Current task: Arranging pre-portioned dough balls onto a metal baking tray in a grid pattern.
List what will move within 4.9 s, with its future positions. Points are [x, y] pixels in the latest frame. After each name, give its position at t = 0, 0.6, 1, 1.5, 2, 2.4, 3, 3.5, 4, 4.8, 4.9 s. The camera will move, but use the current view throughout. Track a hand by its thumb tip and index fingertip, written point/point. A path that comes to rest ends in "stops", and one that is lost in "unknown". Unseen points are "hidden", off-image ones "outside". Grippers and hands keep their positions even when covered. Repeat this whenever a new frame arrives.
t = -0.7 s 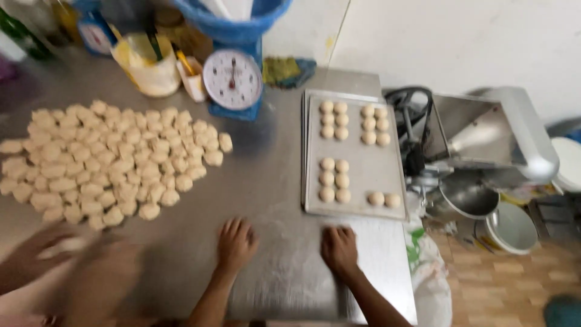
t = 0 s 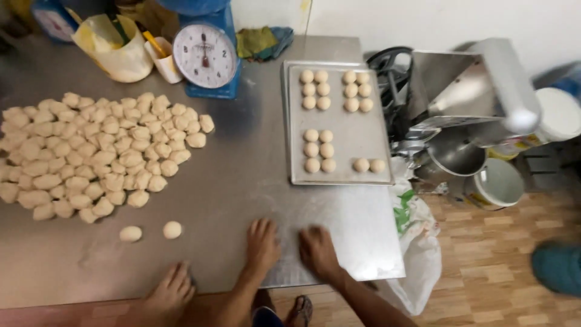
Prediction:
round dough ball: hidden [257, 239] [264, 227] [302, 203] [364, 140] [365, 143] [365, 139] [363, 145] stops
round dough ball: hidden hidden [335, 217] [365, 194] [380, 139] [381, 138] [377, 139] [379, 144] stops
round dough ball: [172, 230] [172, 230] [172, 230] [172, 230] [172, 230] [172, 230] [172, 230] [172, 230] [172, 230] [195, 217] [198, 214]
left hand: [275, 234]/[274, 229] [262, 231]/[258, 230] [272, 240]/[259, 217] [308, 210]/[301, 194] [361, 147]/[369, 133] [360, 149]/[369, 136] [364, 146]/[367, 141] [314, 188]/[316, 178] [177, 243]/[167, 234] [142, 238]/[124, 232] [142, 238]/[125, 234]
right hand: [307, 241]/[306, 240] [325, 217]/[325, 216] [339, 231]/[354, 209] [362, 202]/[364, 188] [382, 149]/[376, 134] [384, 149]/[375, 133] [381, 141]/[378, 133] [405, 149]/[398, 143] [269, 216]/[259, 205] [196, 226]/[185, 209] [199, 223]/[190, 206]

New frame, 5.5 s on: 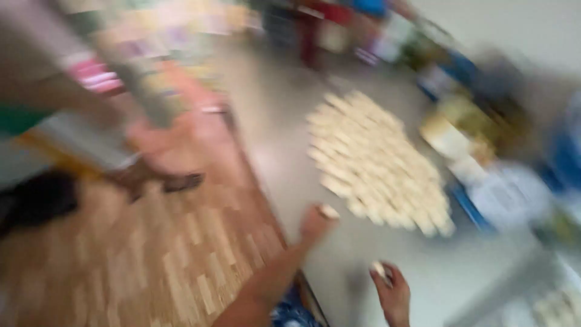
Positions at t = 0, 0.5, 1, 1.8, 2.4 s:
oval dough ball: [329, 212] outside outside outside outside
round dough ball: [379, 269] outside outside outside outside
left hand: [339, 223]/[326, 210] outside/[478, 325] outside outside outside
right hand: [374, 273]/[381, 266] outside outside outside outside

